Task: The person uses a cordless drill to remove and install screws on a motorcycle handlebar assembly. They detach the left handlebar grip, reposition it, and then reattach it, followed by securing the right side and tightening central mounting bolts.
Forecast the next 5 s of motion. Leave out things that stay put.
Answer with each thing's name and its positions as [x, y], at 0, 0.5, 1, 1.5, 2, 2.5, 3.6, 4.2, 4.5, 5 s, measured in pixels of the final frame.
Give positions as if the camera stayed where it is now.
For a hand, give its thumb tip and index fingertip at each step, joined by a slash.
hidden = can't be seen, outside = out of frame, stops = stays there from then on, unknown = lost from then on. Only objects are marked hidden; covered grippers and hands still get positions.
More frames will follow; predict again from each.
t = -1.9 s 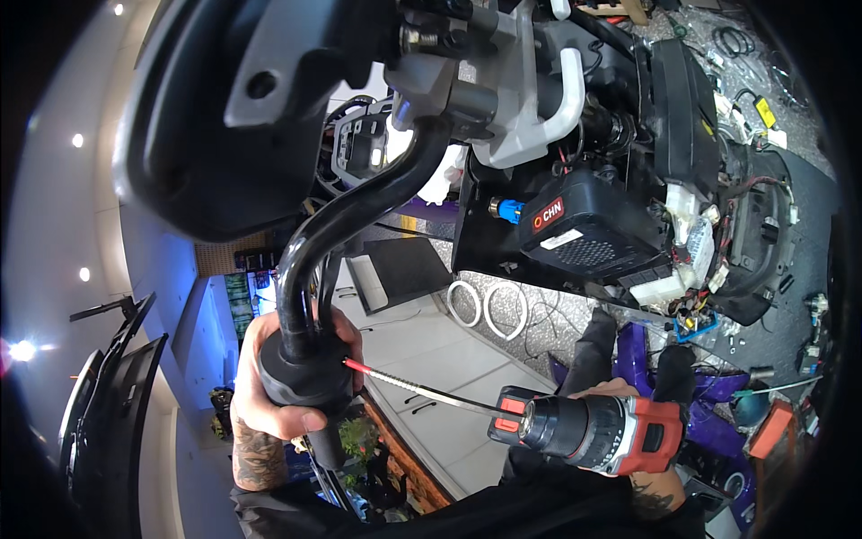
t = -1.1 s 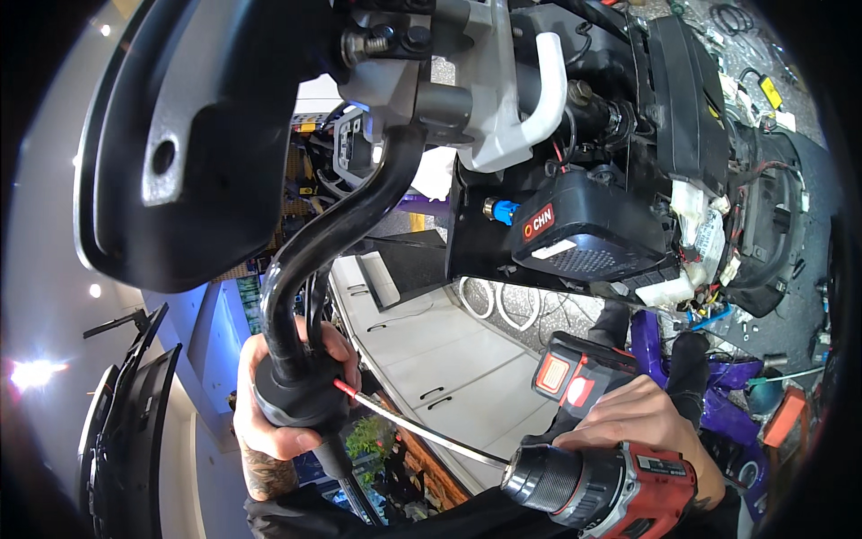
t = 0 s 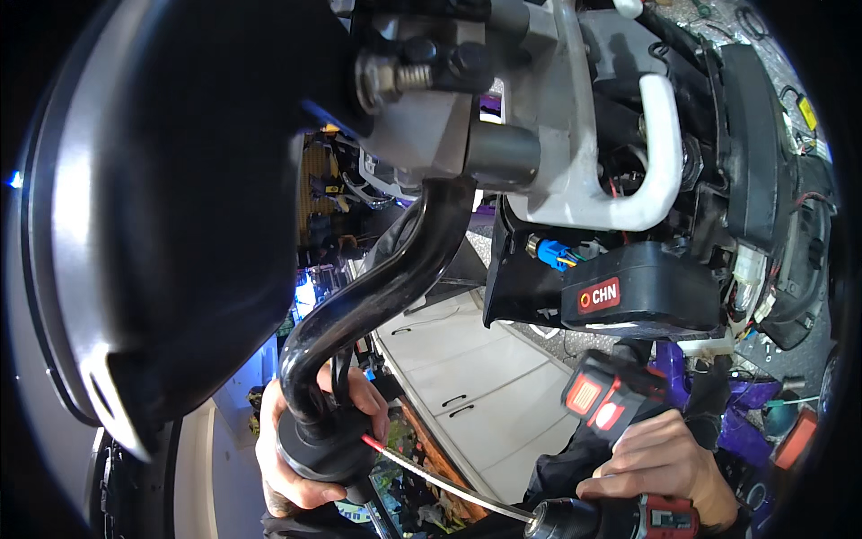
red and black cordless drill: [620, 509] [618, 521] [614, 511] [605, 503] [604, 496] [621, 518] [641, 538] [616, 501] [614, 472] [618, 494]
black handlebar with display: [444, 195] [445, 192] [447, 191] [425, 192] [420, 191] [389, 277] [357, 315] [426, 245] [413, 258] [376, 288]
black switch housing: [326, 445] [320, 445] [320, 447] [320, 422] [321, 414] [342, 405] [399, 383] [367, 383] [341, 414] [327, 436]
left hand: [345, 497]/[357, 402] [336, 500]/[355, 405] [334, 500]/[347, 392] [338, 475]/[350, 381] [344, 469]/[348, 374] [331, 460]/[396, 373] [402, 472]/[416, 434] [325, 397]/[399, 358] [305, 391]/[394, 395] [312, 416]/[392, 427]
right hand: [589, 492]/[580, 492] [595, 491]/[581, 492] [586, 490]/[575, 488] [580, 485]/[562, 476] [588, 471]/[566, 462] [588, 508]/[604, 492] [595, 521]/[622, 500] [571, 497]/[582, 479] [583, 496]/[568, 452] [585, 474]/[603, 462]

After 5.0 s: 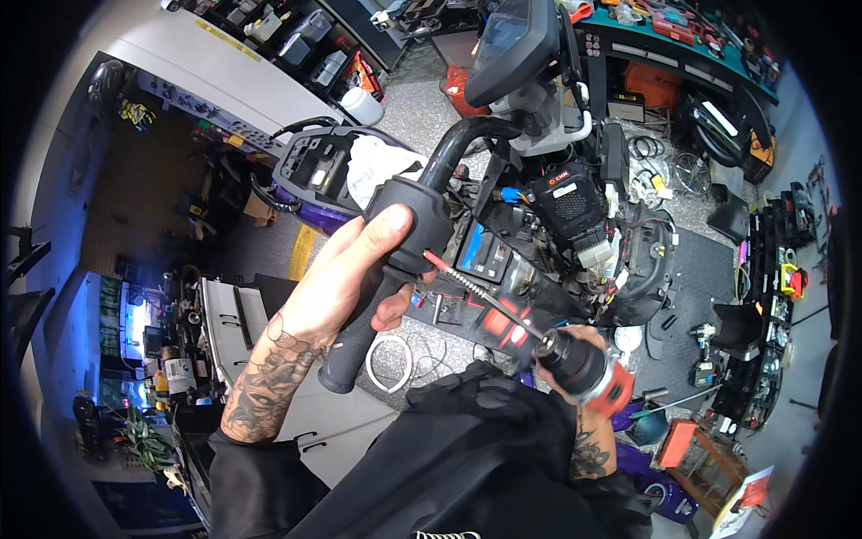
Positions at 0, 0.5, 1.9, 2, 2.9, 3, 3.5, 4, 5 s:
red and black cordless drill: [576, 367] [566, 349] [615, 354] [613, 354] [586, 381] [588, 392] [552, 398] [432, 380] [298, 333]
black handlebar with display: [492, 128] [494, 131] [491, 137] [492, 137] [542, 127] [553, 128] [583, 104] stops
left hand: [396, 202]/[425, 263] [389, 205]/[423, 260] [428, 316]/[412, 307] [426, 314]/[408, 300] [399, 284]/[447, 318] [392, 267]/[462, 319] [420, 321]/[451, 322] [416, 376]/[425, 356] [294, 390]/[290, 397]
right hand: [543, 362]/[552, 347] [527, 357]/[528, 349] [591, 369]/[592, 341] [589, 369]/[591, 342] [552, 391]/[558, 379] [546, 396]/[554, 373] [519, 393]/[522, 381] [427, 398]/[430, 376] [300, 350]/[296, 341]

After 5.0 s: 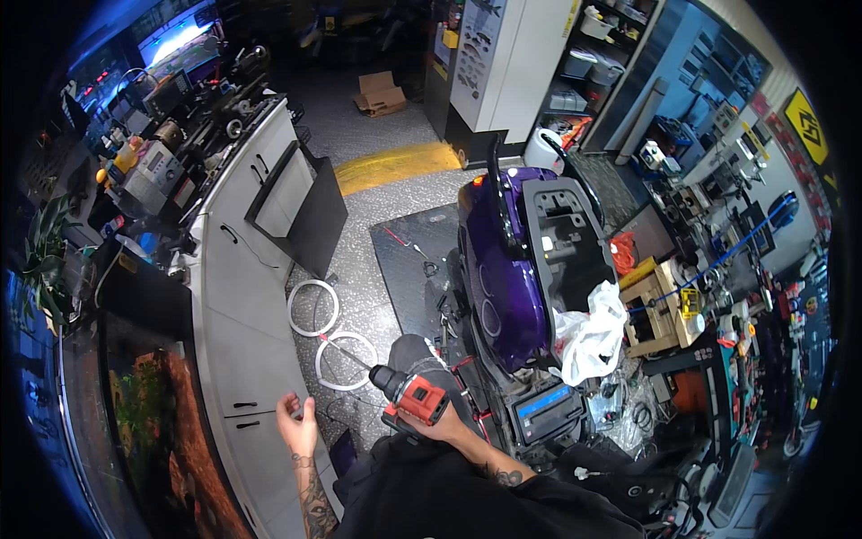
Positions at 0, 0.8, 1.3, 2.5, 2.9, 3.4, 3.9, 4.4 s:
red and black cordless drill: [411, 396] [386, 186] [365, 103] [536, 94] [601, 131] [624, 182] [631, 312] [564, 393]
black handlebar with display: [703, 493] [703, 493] [703, 493] [703, 493] [703, 493] [703, 493] [703, 493] [698, 470]
left hand: [311, 400]/[294, 395] [336, 142]/[337, 152] [337, 99]/[328, 107] [559, 111]/[551, 107] [618, 150]/[610, 145] [657, 202]/[653, 200] [708, 296]/[710, 303] [718, 358]/[725, 376]
right hand: [398, 415]/[400, 401] [373, 203]/[376, 191] [357, 122]/[364, 111] [523, 95]/[538, 100] [590, 130]/[600, 135] [618, 186]/[619, 193] [624, 318]/[612, 334] [556, 399]/[542, 401]

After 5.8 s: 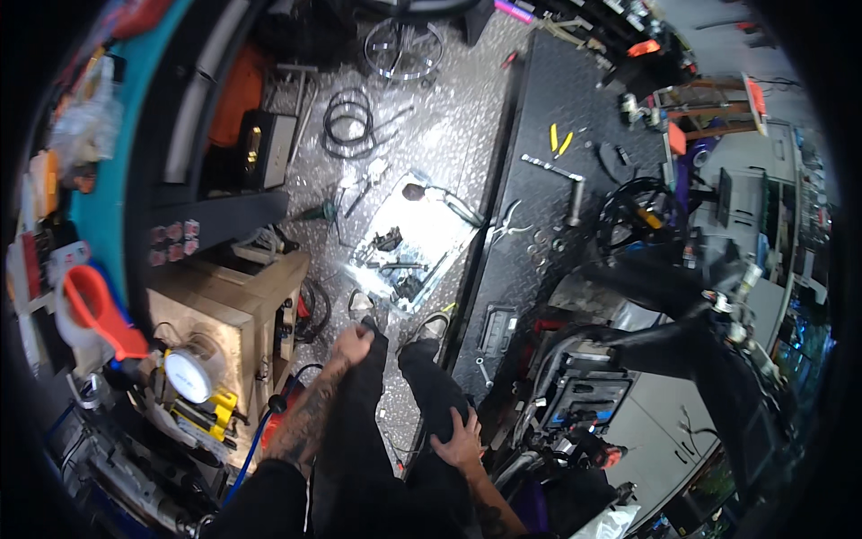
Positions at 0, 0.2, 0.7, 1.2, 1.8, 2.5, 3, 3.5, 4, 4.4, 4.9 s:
red and black cordless drill: [602, 454] [602, 454] [602, 454] [596, 450] [619, 521] hidden hidden hidden hidden hidden hidden
black switch housing with cable: [414, 191] [414, 191] [420, 214] [450, 379] hidden hidden hidden hidden hidden hidden hidden
left hand: [372, 333]/[363, 332] [369, 271]/[360, 262] [422, 227]/[408, 210] [439, 388]/[427, 332] unknown
right hand: [441, 437]/[461, 410] [436, 431]/[457, 406] [438, 412]/[456, 392] [567, 442]/[574, 448] [585, 490]/[605, 483] outside outside unknown

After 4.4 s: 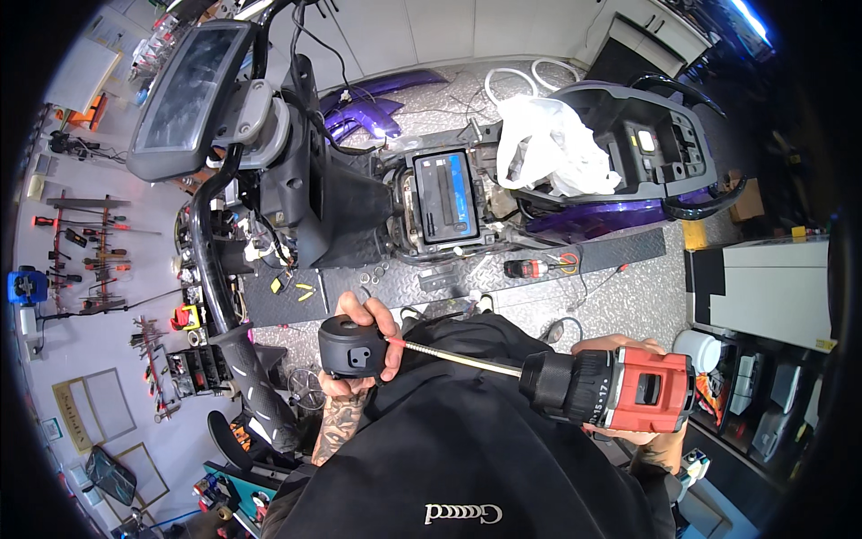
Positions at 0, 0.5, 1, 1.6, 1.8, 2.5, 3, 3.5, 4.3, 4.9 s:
red and black cordless drill: [609, 388] [612, 388] [600, 364] [610, 313] [599, 274] [462, 206] stops
black switch housing with cable: [353, 346] [372, 380] [367, 373] [381, 344] [349, 334] [351, 407] [319, 345] [296, 334] [275, 343] [268, 314]
left hand: [336, 396]/[361, 318] [408, 424]/[374, 349] [405, 418]/[370, 343] [416, 377]/[383, 318] [386, 351]/[347, 306] [371, 403]/[334, 394] [344, 339]/[308, 336] [314, 326]/[305, 312] [279, 376]/[244, 335] [280, 340]/[252, 298]
right hand: [595, 461]/[604, 364] [618, 402]/[594, 362] [592, 395]/[594, 339] [627, 346]/[608, 285] [670, 249]/[621, 226] [455, 229]/[469, 192] [457, 220]/[479, 189] [332, 350]/[300, 319] [323, 337]/[253, 319] [276, 326]/[257, 283]

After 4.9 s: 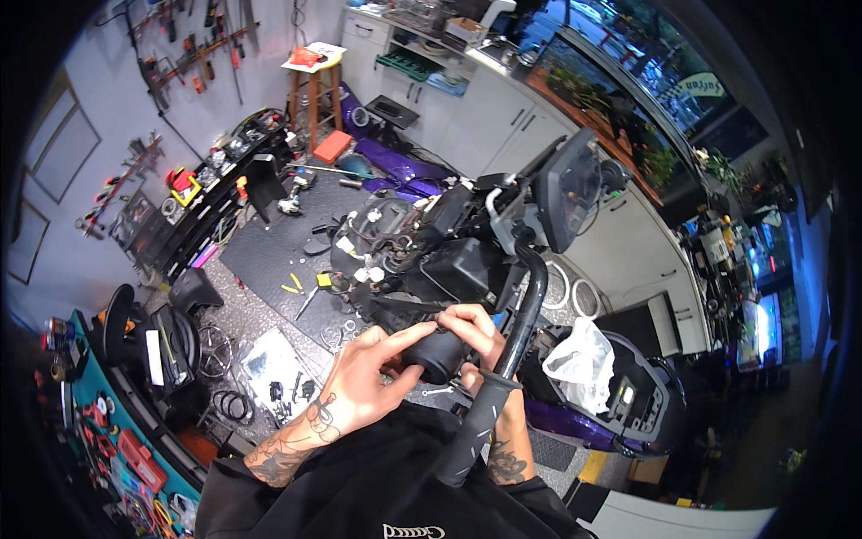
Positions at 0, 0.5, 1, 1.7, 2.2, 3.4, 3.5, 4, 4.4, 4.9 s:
black switch housing with cable: [436, 353] [463, 361] [480, 336] [495, 335] [518, 342] [560, 366] [557, 360] [547, 362] [544, 360] [558, 374]
left hand: [414, 374]/[429, 327] [432, 375]/[461, 327] [458, 351]/[477, 301] [476, 351]/[487, 307] [480, 363]/[503, 307] [502, 378]/[519, 318] [493, 374]/[510, 314] [494, 367]/[507, 323] stops
right hand: [455, 374]/[442, 320] [455, 390]/[485, 336] [465, 367]/[498, 313] [519, 382]/[542, 323] [533, 387]/[560, 316] [614, 425]/[642, 338] [603, 418]/[633, 335] [583, 418]/[615, 330] [567, 412]/[600, 339] [551, 414]/[582, 349]

